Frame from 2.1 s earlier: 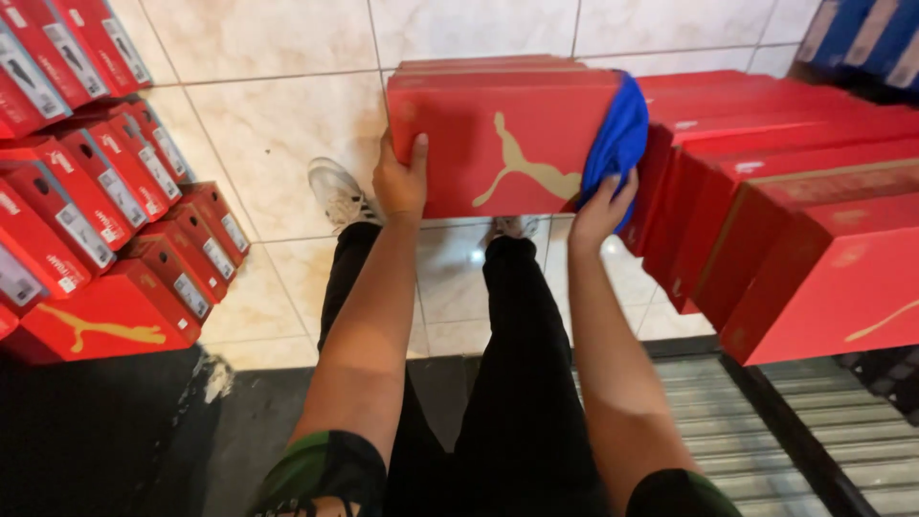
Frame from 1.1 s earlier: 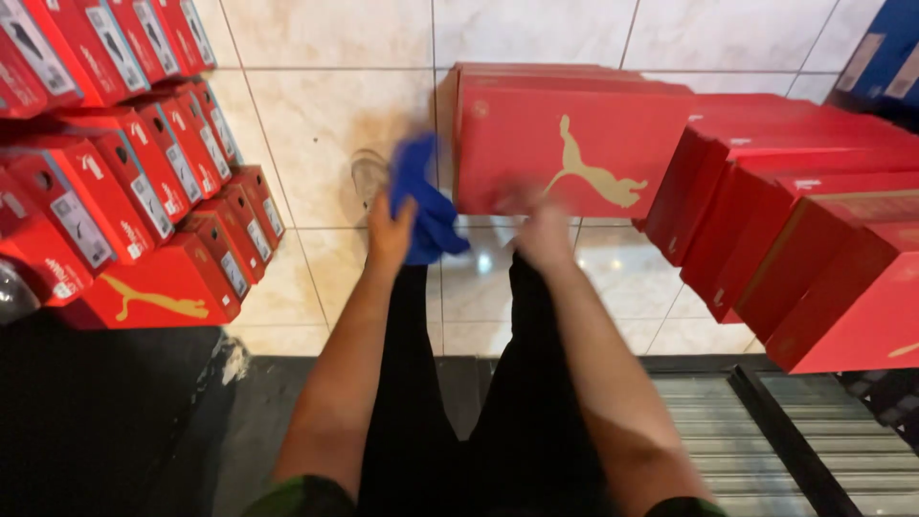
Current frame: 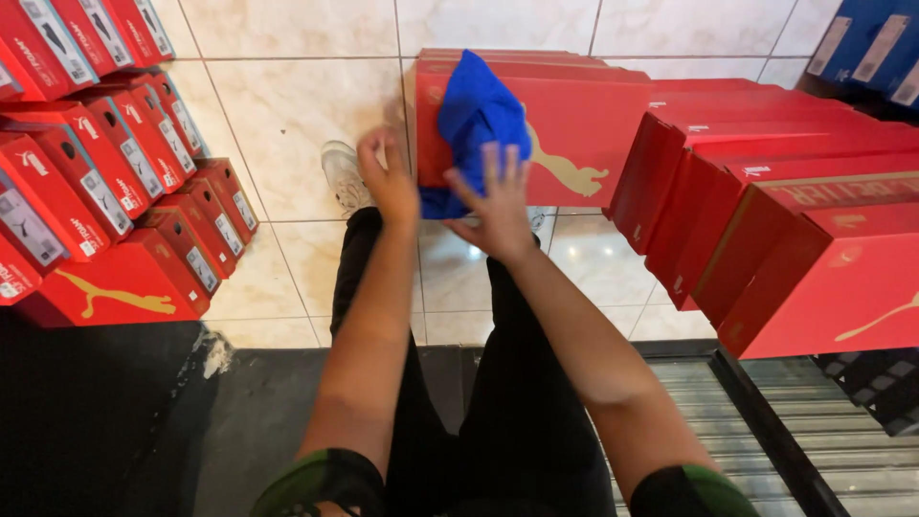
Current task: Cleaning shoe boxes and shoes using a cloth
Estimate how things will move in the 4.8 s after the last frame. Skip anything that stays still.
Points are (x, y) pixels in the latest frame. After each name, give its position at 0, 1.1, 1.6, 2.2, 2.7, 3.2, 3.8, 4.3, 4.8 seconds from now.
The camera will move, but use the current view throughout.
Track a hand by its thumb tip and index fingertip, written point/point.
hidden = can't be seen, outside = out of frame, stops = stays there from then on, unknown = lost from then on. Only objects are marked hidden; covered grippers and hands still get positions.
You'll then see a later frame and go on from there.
blue cloth: (480, 126) (597, 148) (609, 210) (531, 264) (565, 340) (561, 211) (519, 236) (328, 423) (148, 437)
red Puma shoe box: (534, 141) (539, 145) (528, 218) (520, 199) (519, 198) (517, 143) (448, 164) (203, 363) (93, 372)
left hand: (399, 137)/(393, 130) (441, 148)/(425, 120) (398, 266)/(408, 237) (432, 282)/(420, 234) (397, 267)/(411, 230) (418, 156)/(396, 146) (337, 220)/(327, 201) (94, 447)/(96, 429) (42, 448)/(23, 446)
right hand: (452, 218)/(454, 173) (587, 203)/(599, 170) (641, 254)/(646, 204) (552, 271)/(542, 262) (597, 353)/(572, 316) (595, 196)/(613, 184) (528, 205)/(544, 184) (307, 395)/(310, 369) (122, 429)/(122, 384)

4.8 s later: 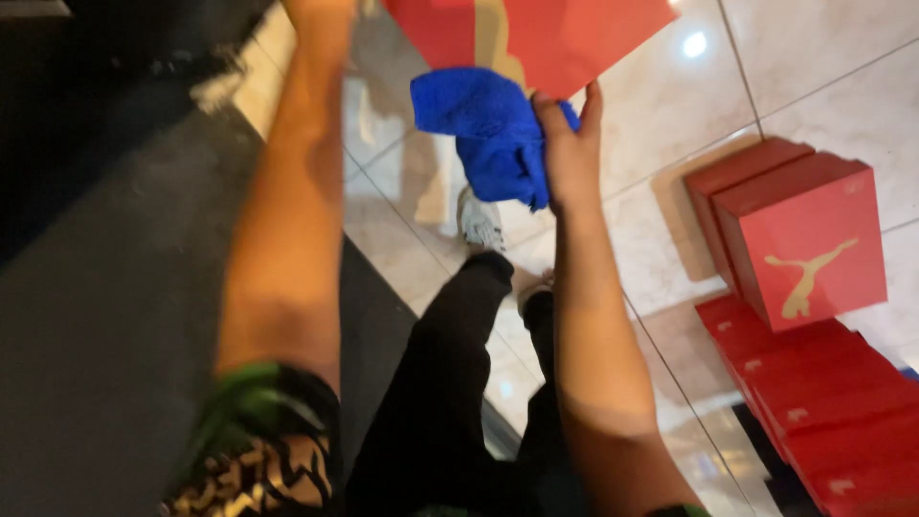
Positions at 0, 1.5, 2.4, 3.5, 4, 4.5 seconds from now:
blue cloth: (488, 132) outside outside outside (842, 344) (844, 267)
red Puma shoe box: (524, 29) outside stops
red Puma shoe box: (807, 247) (807, 247) (844, 238) (830, 227) (838, 245) (859, 258)
left hand: (413, 3)/outside (575, 103)/(589, 77) (881, 201)/(899, 156) (874, 201)/(897, 153) (882, 212)/(908, 164) (854, 272)/outside
right hand: (546, 107)/(574, 77) outside (865, 232)/outside outside (815, 318)/(816, 312) (839, 267)/(835, 250)

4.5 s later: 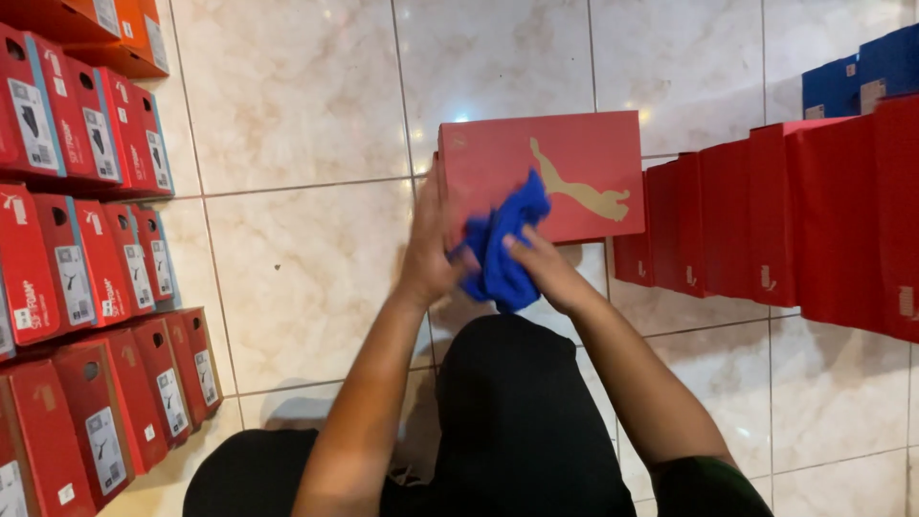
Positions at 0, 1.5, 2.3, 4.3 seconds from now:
blue cloth: (503, 247) (374, 210) (555, 291) hidden
red Puma shoe box: (543, 180) (526, 212) (545, 261) (520, 236)
left hand: (492, 264)/(475, 187) (359, 197)/(342, 177) (570, 334)/(574, 310) (414, 294)/(416, 241)
right hand: (509, 241)/(502, 224) (573, 214)/(592, 148) (591, 331)/(583, 268) unknown

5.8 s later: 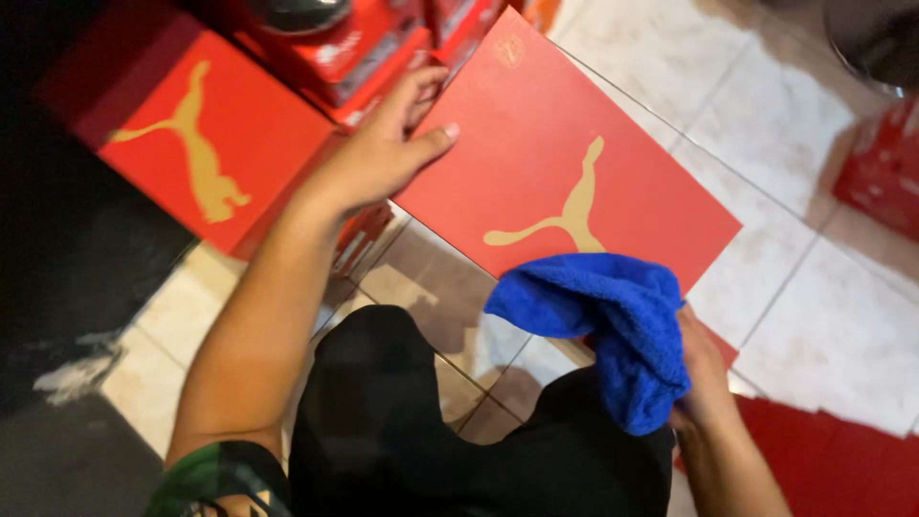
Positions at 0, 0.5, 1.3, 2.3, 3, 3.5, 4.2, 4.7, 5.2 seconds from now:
blue cloth: (610, 323) (407, 382) (265, 258) (294, 230) (351, 209) (371, 193) (641, 197) (639, 290) (694, 309)
red Puma shoe box: (567, 194) (431, 213) (311, 124) (283, 96) (186, 81) (186, 81) (186, 81) hidden hidden
red Puma shoe box: (711, 349) (711, 349) (711, 349) (711, 349) (711, 349) (711, 349) (711, 349) (638, 302) (625, 298)
left hand: (448, 135)/(451, 85) (208, 142)/(219, 97) (53, 92)/(36, 72) (148, 76)/(134, 32) unknown
right hand: (631, 272)/(606, 273) (464, 372)/(454, 352) (289, 231)/(337, 175) (321, 197)/(319, 131) (363, 172)/(366, 125) (383, 155)/(384, 116) (696, 168)/(718, 138) (643, 300)/(689, 290) (673, 300)/(690, 300)

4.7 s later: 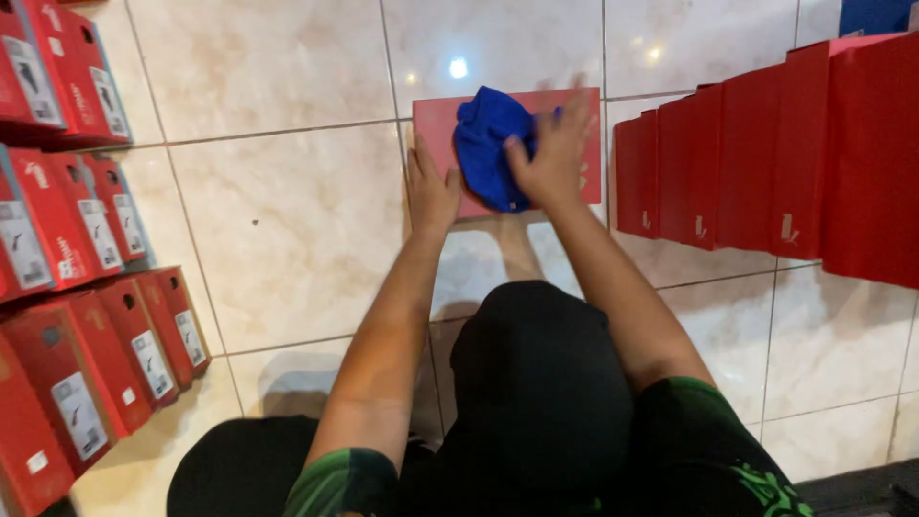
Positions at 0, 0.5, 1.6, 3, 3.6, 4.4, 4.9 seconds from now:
blue cloth: (495, 146) (550, 107) (480, 99) (438, 223) (427, 151) (501, 191) (496, 234)
red Puma shoe box: (505, 152) (492, 161) (507, 167) (511, 167) (505, 158) (506, 178) (503, 183)
left hand: (455, 175)/(419, 143) (448, 167)/(415, 140) (453, 175)/(417, 150) (433, 223)/(420, 186) (404, 115)/(407, 105) (513, 207)/(505, 160) (413, 218)/(418, 219)
right hand: (506, 150)/(530, 102) (528, 119)/(539, 101) (476, 104)/(493, 109) (489, 198)/(496, 200) (537, 161)/(542, 106) (528, 263)/(551, 182) (511, 249)/(481, 209)

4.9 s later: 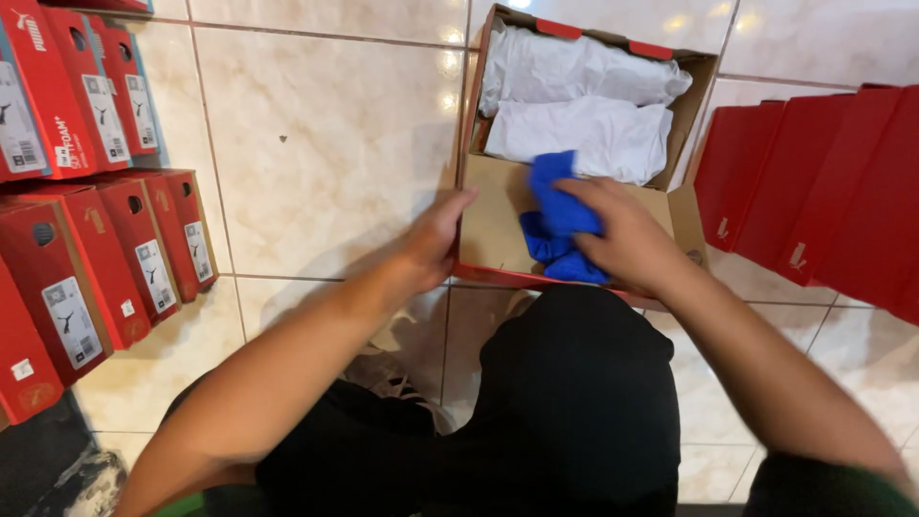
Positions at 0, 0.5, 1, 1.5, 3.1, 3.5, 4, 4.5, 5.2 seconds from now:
blue cloth: (563, 218) (635, 248) (692, 249) (682, 170) outside outside outside outside (199, 424)
red Puma shoe box: (586, 158) (584, 160) (580, 148) (600, 91) outside outside outside outside outside
left hand: (470, 182)/(472, 181) (472, 180)/(467, 165) (461, 177)/(478, 167) (498, 90)/(482, 49) unknown
right hand: (576, 240)/(552, 185) (630, 268)/(617, 232) (636, 264)/(639, 209) (710, 159)/(710, 144) outside outside outside outside/(9, 475) (222, 427)/(210, 398)

